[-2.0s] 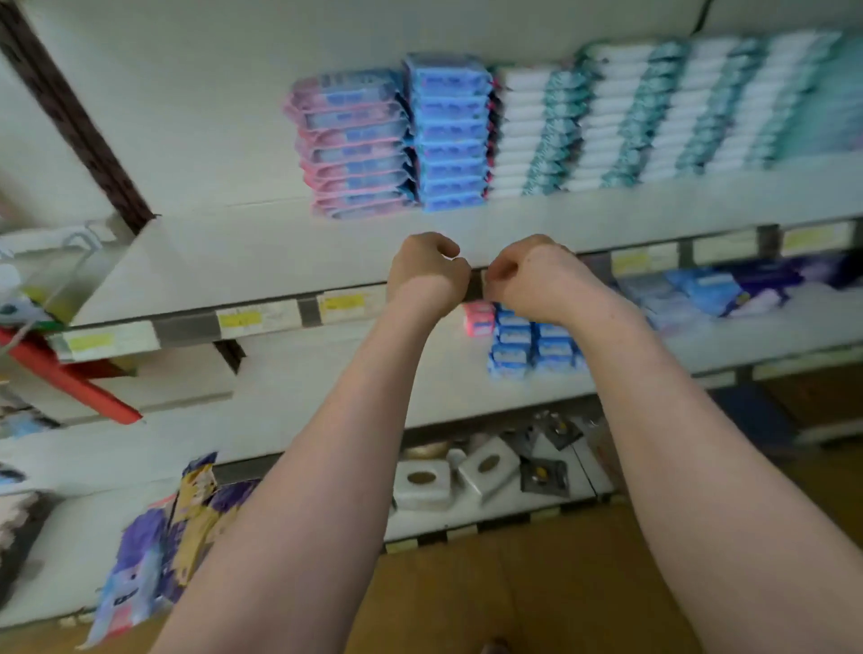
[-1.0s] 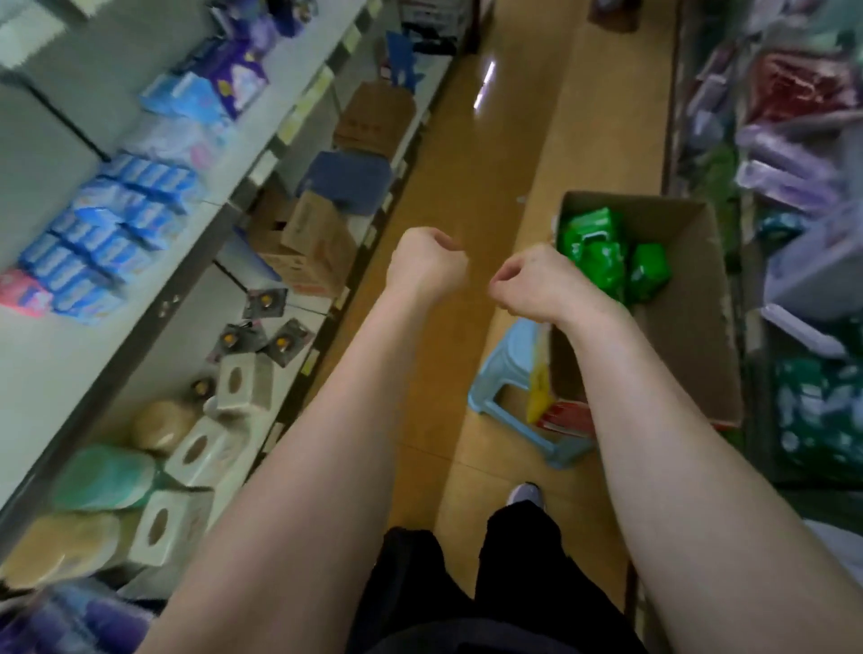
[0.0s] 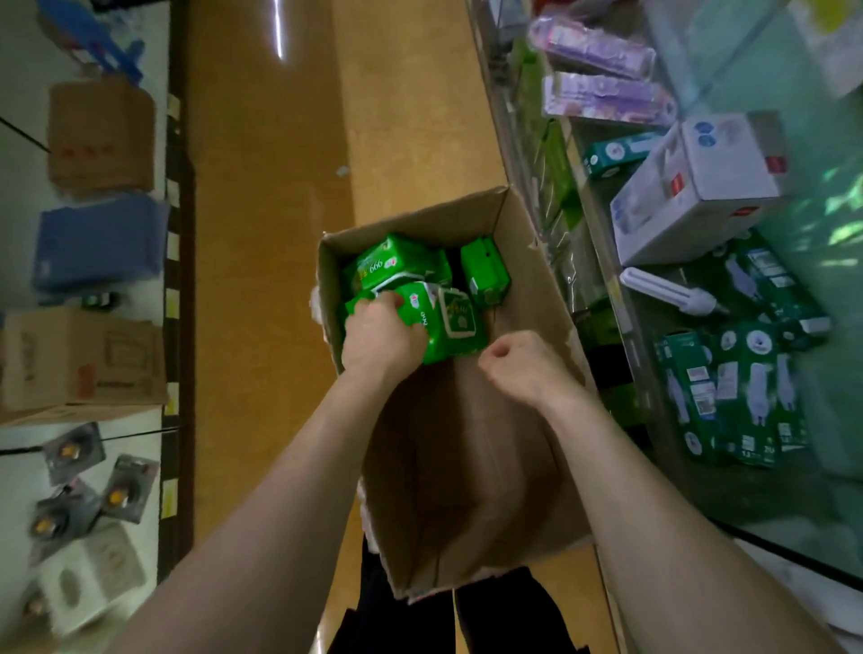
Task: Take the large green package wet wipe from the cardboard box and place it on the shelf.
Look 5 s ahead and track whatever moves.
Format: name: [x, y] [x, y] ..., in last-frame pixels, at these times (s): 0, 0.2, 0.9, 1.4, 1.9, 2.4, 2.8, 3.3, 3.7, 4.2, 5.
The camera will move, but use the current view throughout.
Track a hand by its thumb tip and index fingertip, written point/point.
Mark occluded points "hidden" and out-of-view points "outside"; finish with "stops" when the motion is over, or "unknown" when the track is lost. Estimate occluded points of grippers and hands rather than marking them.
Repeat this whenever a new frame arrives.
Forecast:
small green wet wipes pack: [390, 264] [390, 264] [405, 267] [407, 268] [406, 265] [171, 404] outside hidden hidden hidden hidden
small green wet wipes pack: [484, 270] [484, 270] [472, 262] [477, 268] [479, 292] [294, 390] outside hidden hidden hidden hidden
left hand: [415, 322]/[398, 292] [386, 280]/[373, 242] [390, 292]/[377, 251] [395, 292]/[385, 255] [417, 297]/[375, 264] [206, 433]/[96, 410] outside unknown
right hand: [482, 355]/[477, 354] [460, 308]/[467, 297] [475, 270]/[498, 247] [475, 291]/[502, 257] [476, 295]/[499, 279] [236, 410]/[297, 308] outside unknown

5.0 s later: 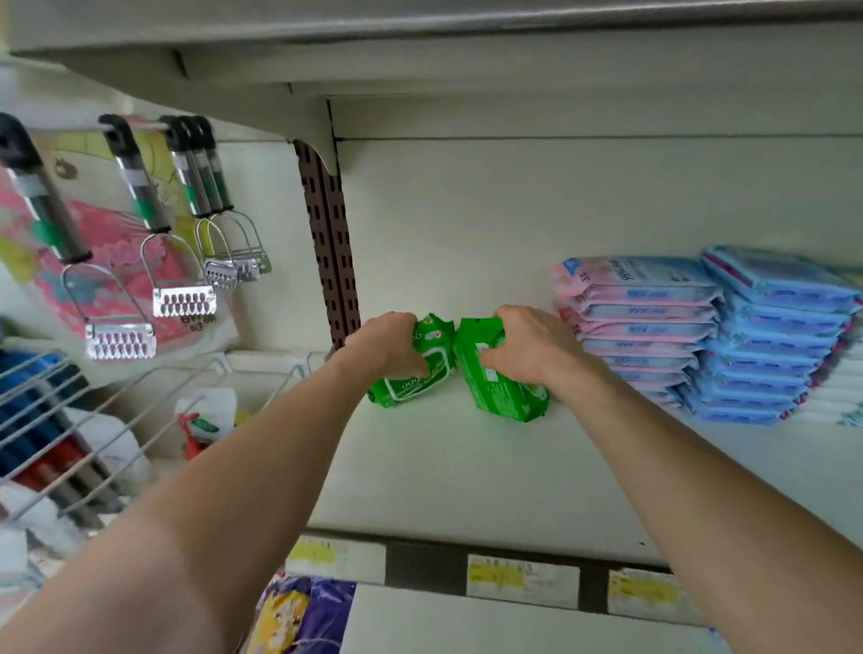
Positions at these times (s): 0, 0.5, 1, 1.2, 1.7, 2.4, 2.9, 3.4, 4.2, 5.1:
small green wet wipes pack: [415, 361] [414, 365] [416, 366] [412, 366] [441, 353] [463, 335] [468, 329] [488, 330] stops
small green wet wipes pack: [499, 369] [490, 363] [474, 383] [465, 380] [471, 394] [472, 383] [476, 374] [505, 376] [510, 386] [522, 449]
left hand: [421, 364]/[413, 344] [415, 369]/[433, 329] [416, 365]/[434, 320] [416, 364]/[435, 325] [422, 359]/[447, 331] [463, 295]/[453, 306] [463, 385]/[457, 349] [495, 371]/[491, 353] [469, 365]/[468, 341] [680, 626]/[674, 570]
right hand: [483, 350]/[496, 335] [475, 345]/[509, 297] [505, 373]/[468, 336] [498, 380]/[479, 348] [501, 406]/[488, 375] [499, 396]/[492, 367] [512, 384]/[486, 339] [530, 383]/[520, 352] [532, 361]/[513, 350] outside/[750, 642]

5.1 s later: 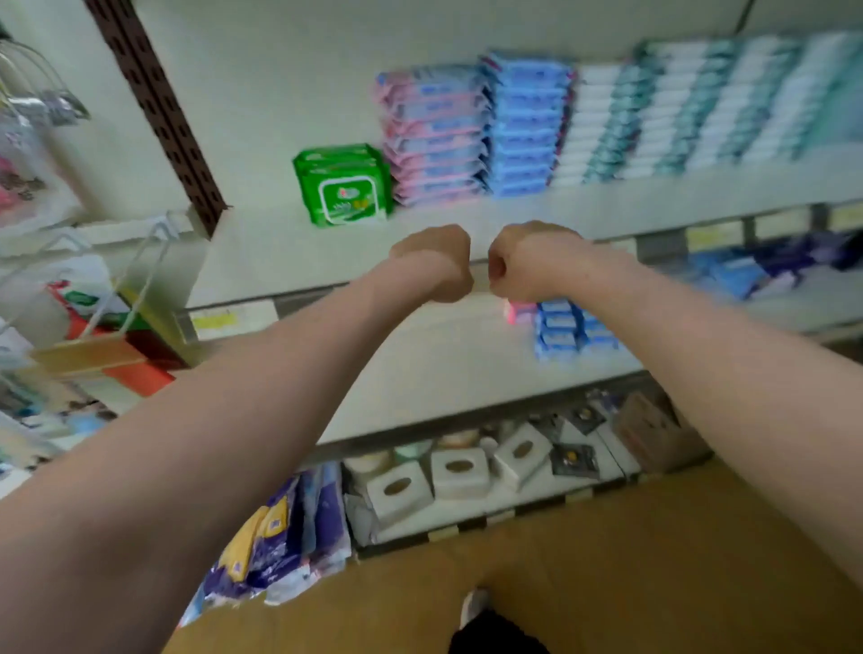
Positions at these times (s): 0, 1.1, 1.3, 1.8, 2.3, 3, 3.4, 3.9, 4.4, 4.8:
small green wet wipes pack: hidden hidden outside outside outside outside outside outside outside [838, 378]
left hand: [457, 273]/[457, 254] outside outside outside outside outside outside outside outside [837, 403]/[825, 359]
right hand: [499, 274]/[492, 269] outside outside outside outside outside outside outside outside outside/[835, 342]

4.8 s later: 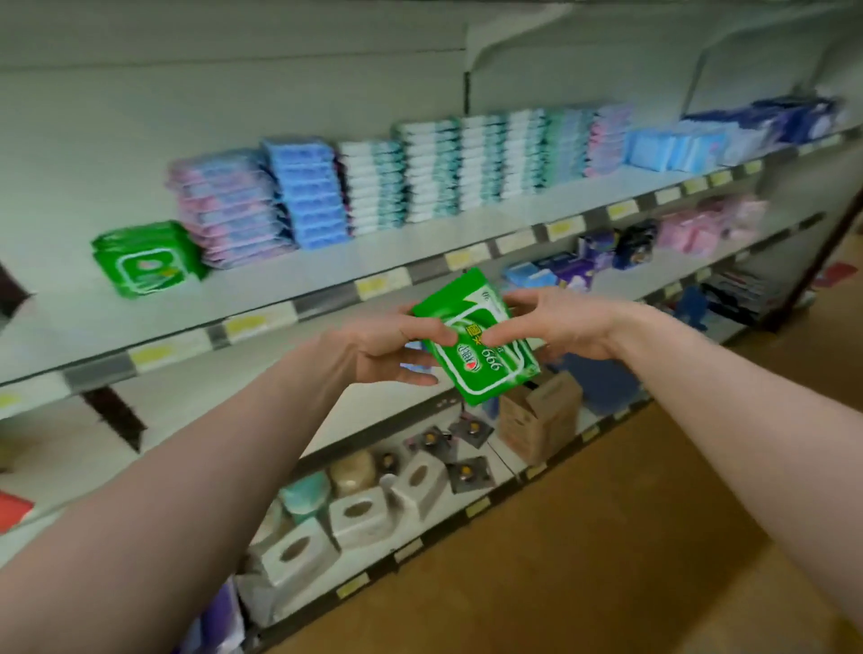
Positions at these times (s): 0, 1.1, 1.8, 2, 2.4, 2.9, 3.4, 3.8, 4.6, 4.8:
small green wet wipes pack: [475, 337] [172, 264] [153, 278] stops
left hand: [460, 352]/[463, 326] [150, 275]/[137, 240] [138, 291]/[103, 235] [148, 302]/[118, 237] [148, 299]/[117, 236] [126, 285]/[102, 255] [247, 305]/[238, 277] [360, 375]/[365, 348] outside outside
right hand: [481, 345]/[479, 314] [188, 272]/[190, 229] [170, 280]/[166, 239] [174, 279]/[163, 233] [177, 273]/[165, 244] [189, 255]/[189, 242] [275, 285]/[278, 280] [397, 362]/[400, 361] outside outside

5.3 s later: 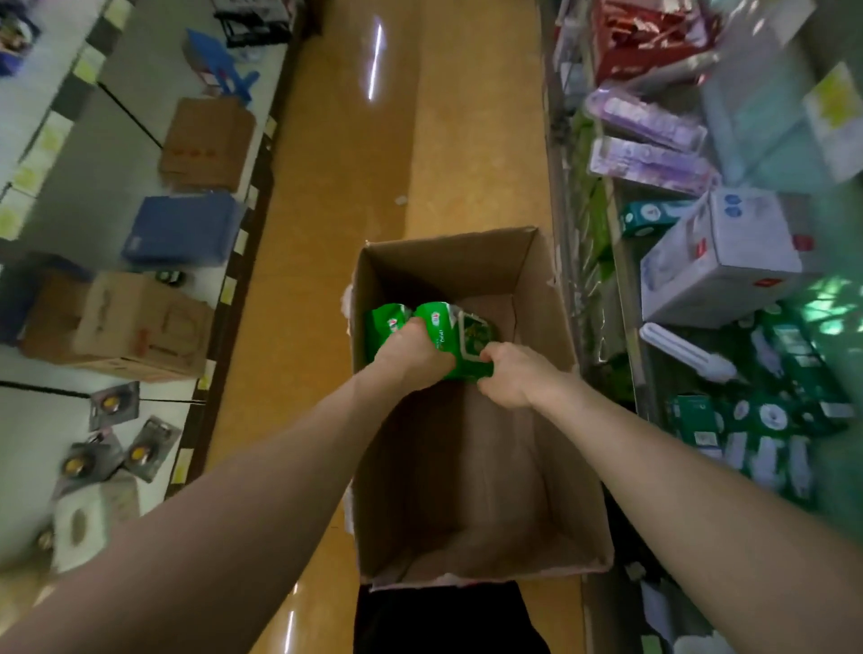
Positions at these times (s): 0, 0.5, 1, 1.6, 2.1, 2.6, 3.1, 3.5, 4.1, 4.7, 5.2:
large green wet wipes pack: [454, 340] [462, 344] [461, 343] [450, 319] [78, 323] hidden hidden hidden hidden hidden hidden
left hand: [450, 355]/[423, 325] [479, 317]/[422, 306] [483, 326]/[437, 301] [436, 285]/[394, 288] outside/[55, 330] unknown
right hand: [483, 380]/[481, 358] [487, 340]/[485, 358] [483, 335]/[465, 357] [460, 292]/[444, 306] outside/[25, 257] unknown

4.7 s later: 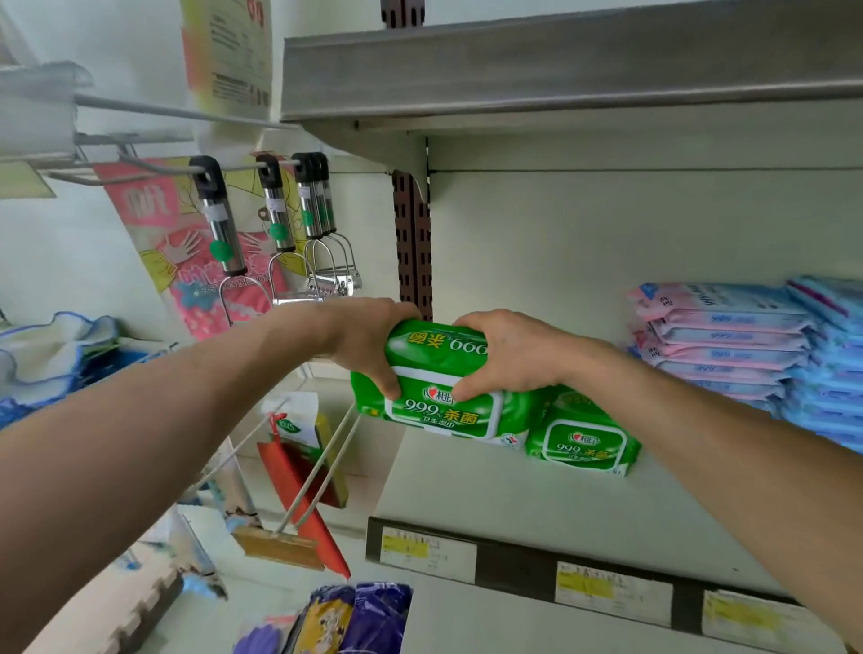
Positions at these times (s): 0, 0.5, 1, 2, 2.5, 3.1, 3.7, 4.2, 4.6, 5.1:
large green wet wipes pack: [449, 384] [686, 434] outside outside outside [691, 20] [670, 36] [673, 36] [676, 32] [657, 31]
left hand: [395, 399]/[419, 336] [573, 458]/[583, 352] outside outside outside [625, 23]/outside [631, 32]/outside [578, 15]/outside [604, 37]/outside [587, 33]/outside
right hand: [449, 399]/[447, 346] [728, 467]/[651, 366] unknown

